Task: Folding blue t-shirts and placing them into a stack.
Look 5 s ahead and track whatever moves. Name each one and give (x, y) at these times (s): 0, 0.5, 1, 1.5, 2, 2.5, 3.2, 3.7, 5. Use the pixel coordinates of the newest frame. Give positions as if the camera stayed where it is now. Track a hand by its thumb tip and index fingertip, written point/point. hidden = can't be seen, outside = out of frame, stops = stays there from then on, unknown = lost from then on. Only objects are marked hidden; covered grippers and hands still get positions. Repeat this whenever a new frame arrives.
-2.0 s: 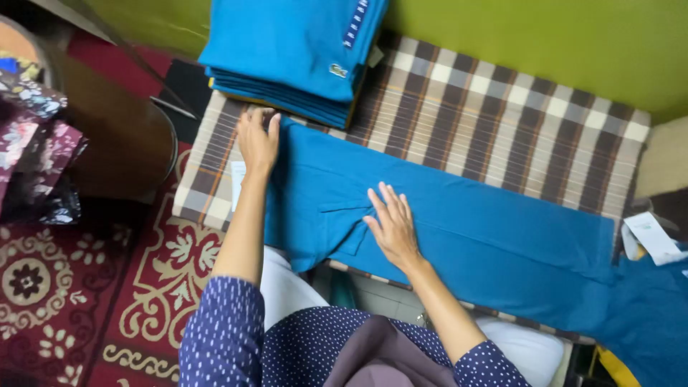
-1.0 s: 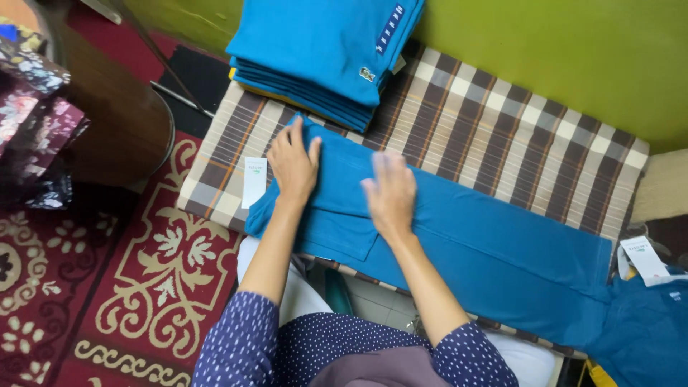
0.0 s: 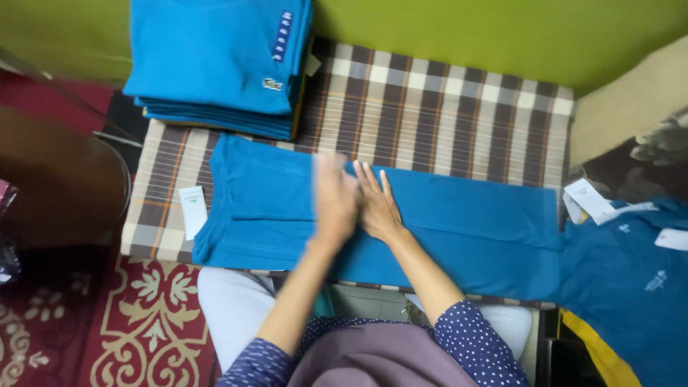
blue t-shirt with white tag: (382, 224) (371, 226) (370, 230) (382, 232) (401, 225) (396, 218) (391, 220) (393, 215) (390, 221)
left hand: (350, 178)/(340, 155) (407, 208)/(394, 178) (450, 220)/(437, 186) (440, 215)/(435, 187) (430, 265)/(439, 232) (251, 144)/(227, 129) (338, 169)/(319, 144) (438, 229)/(432, 195) (318, 182)/(299, 158)
right hand: (355, 203)/(346, 181) (526, 205)/(540, 189) (538, 195)/(547, 199) (468, 205)/(484, 190) (455, 213)/(471, 194) (458, 210)/(471, 190) (453, 209)/(466, 190) (453, 210)/(466, 190) (377, 186)/(389, 161)

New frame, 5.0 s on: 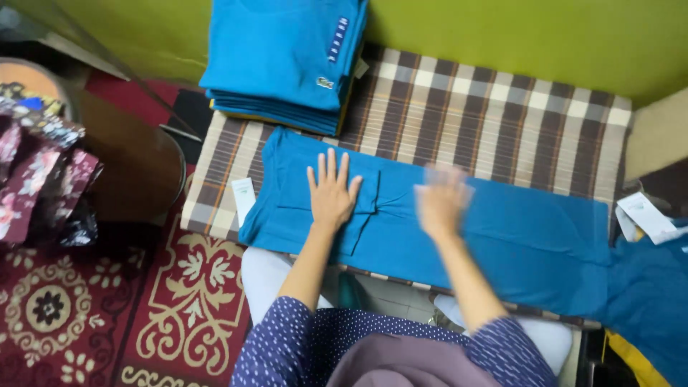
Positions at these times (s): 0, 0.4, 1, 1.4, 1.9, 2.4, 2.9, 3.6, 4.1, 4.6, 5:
blue t-shirt with white tag: (428, 224) (418, 228) (424, 226) (429, 223) (402, 215) (402, 219) (391, 218) (401, 222) (401, 222) (400, 216) (376, 210)
left hand: (361, 179)/(346, 155) (356, 179)/(347, 155) (536, 266)/(535, 230) (580, 276)/(571, 249) (512, 209)/(492, 208) (493, 199)/(480, 198) (474, 199)/(463, 191) (519, 260)/(514, 232) (533, 226)/(539, 198) (540, 231)/(538, 204) (486, 189)/(477, 177)
right hand: (418, 189)/(432, 166) (411, 206)/(416, 178) (574, 294)/(593, 285) (566, 290)/(587, 291) (490, 280)/(498, 266) (512, 262)/(521, 244) (478, 201)/(495, 178) (461, 298)/(469, 282) (465, 275)/(491, 256) (508, 293)/(531, 291) (451, 284)/(458, 279)

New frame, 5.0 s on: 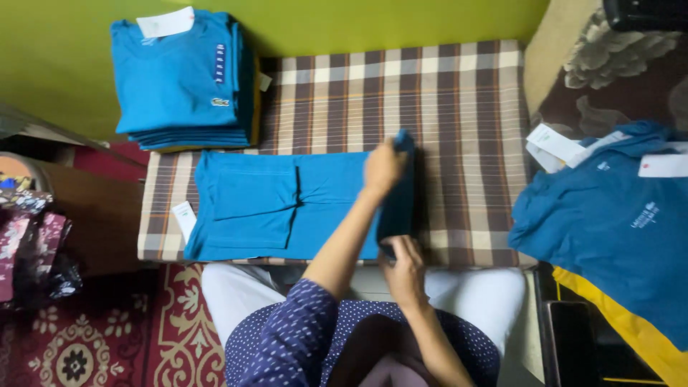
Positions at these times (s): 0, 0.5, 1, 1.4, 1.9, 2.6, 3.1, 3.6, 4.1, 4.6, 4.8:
blue t-shirt with white tag: (301, 204) (294, 206) (294, 209) (294, 206) (295, 206) (295, 209) (272, 221) (273, 213) (330, 200) (331, 198) (337, 203)
left hand: (403, 157)/(395, 148) (347, 155)/(345, 161) (364, 187)/(365, 165) (356, 167)/(354, 146) (385, 251)/(377, 227) (318, 249)/(310, 229) (211, 259)/(206, 265) (255, 253)/(245, 250) (366, 250)/(360, 250) (327, 171)/(317, 150) (324, 174)/(311, 155)
right hand: (381, 251)/(382, 244) (349, 255)/(346, 248) (366, 187)/(368, 166) (329, 250)/(329, 224) (333, 207)/(326, 181) (343, 184)/(337, 160) (210, 190)/(196, 193) (270, 168)/(256, 167) (378, 144)/(374, 143) (333, 165)/(341, 138) (337, 179)/(345, 155)

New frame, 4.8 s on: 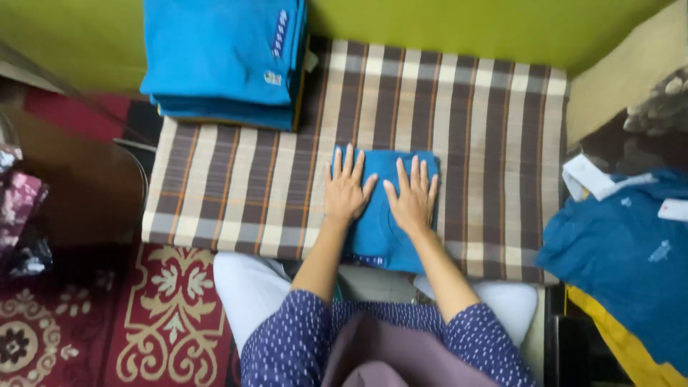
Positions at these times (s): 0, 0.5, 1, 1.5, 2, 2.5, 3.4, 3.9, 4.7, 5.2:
blue t-shirt with white tag: (384, 209) (384, 208) (422, 211) (423, 211) (429, 206) (423, 210) (419, 204) (420, 204) (415, 211) (413, 214)
left hand: (376, 177)/(362, 153) (358, 166)/(343, 157) (365, 215)/(353, 226) (370, 209)/(359, 217) (433, 223)/(417, 188) (374, 199)/(363, 176) (359, 218)/(347, 226) (426, 223)/(419, 194) (438, 249)/(434, 212) (455, 287)/(459, 260)
right hand: (386, 183)/(399, 160) (420, 248)/(433, 229) (480, 236)/(477, 236) (470, 235)/(471, 239) (432, 223)/(455, 200) (429, 173)/(431, 157) (340, 181)/(344, 152) (433, 212)/(451, 190) (500, 191)/(498, 184) (483, 178)/(498, 168)

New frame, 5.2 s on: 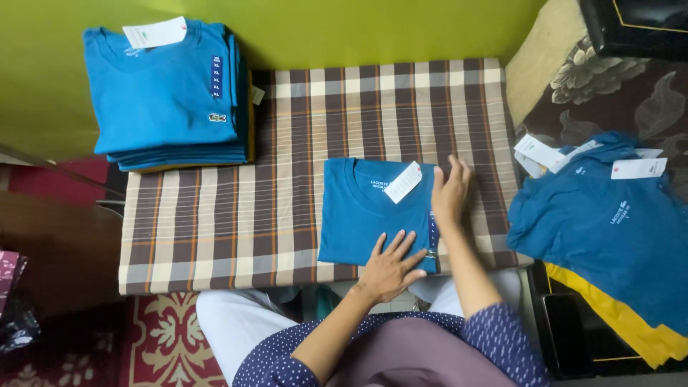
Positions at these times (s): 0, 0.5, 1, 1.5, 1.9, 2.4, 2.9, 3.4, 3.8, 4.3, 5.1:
left hand: (427, 275)/(428, 249) (382, 207)/(368, 182) (373, 194)/(360, 171) (359, 166)/(344, 146) (341, 212)/(323, 193) (329, 235)/(325, 228) (328, 230)/(323, 224) (412, 252)/(382, 210) (425, 257)/(425, 229) (388, 203)/(383, 180) (355, 219)/(332, 198)
right hand: (438, 168)/(450, 156) (381, 201)/(400, 176) (393, 204)/(400, 190) (373, 193)/(376, 171) (371, 190)/(375, 168) (321, 189)/(328, 163) (329, 227)/(322, 206) (410, 222)/(428, 199) (450, 173)/(455, 170) (399, 191)/(411, 168) (389, 219)/(402, 192)

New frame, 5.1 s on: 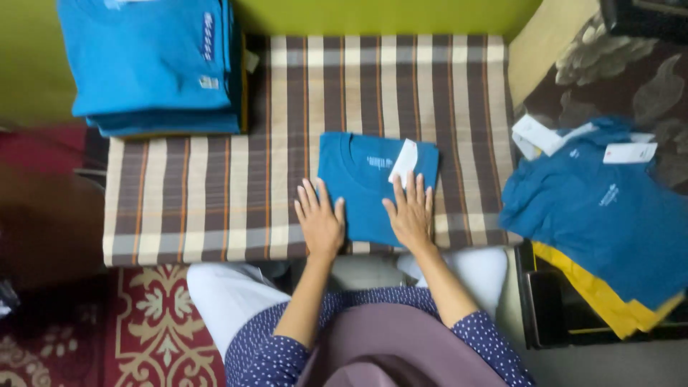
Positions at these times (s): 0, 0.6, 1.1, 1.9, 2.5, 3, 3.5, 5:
blue t-shirt with white tag: (376, 190) (377, 195) (373, 197) (377, 195) (378, 201) (374, 197) (375, 197) (380, 206)
left hand: (347, 207)/(324, 185) (325, 217)/(313, 212) (319, 225)/(304, 205) (340, 225)/(333, 208) (371, 189)/(351, 166) (389, 181)/(382, 157) (357, 199)/(338, 176) (379, 196)/(371, 174)
right hand: (381, 207)/(394, 180) (318, 177)/(322, 149) (300, 202)/(302, 175) (385, 237)/(389, 211) (399, 201)/(421, 180) (392, 182)/(402, 160) (393, 188)/(400, 165) (390, 195)/(396, 171)

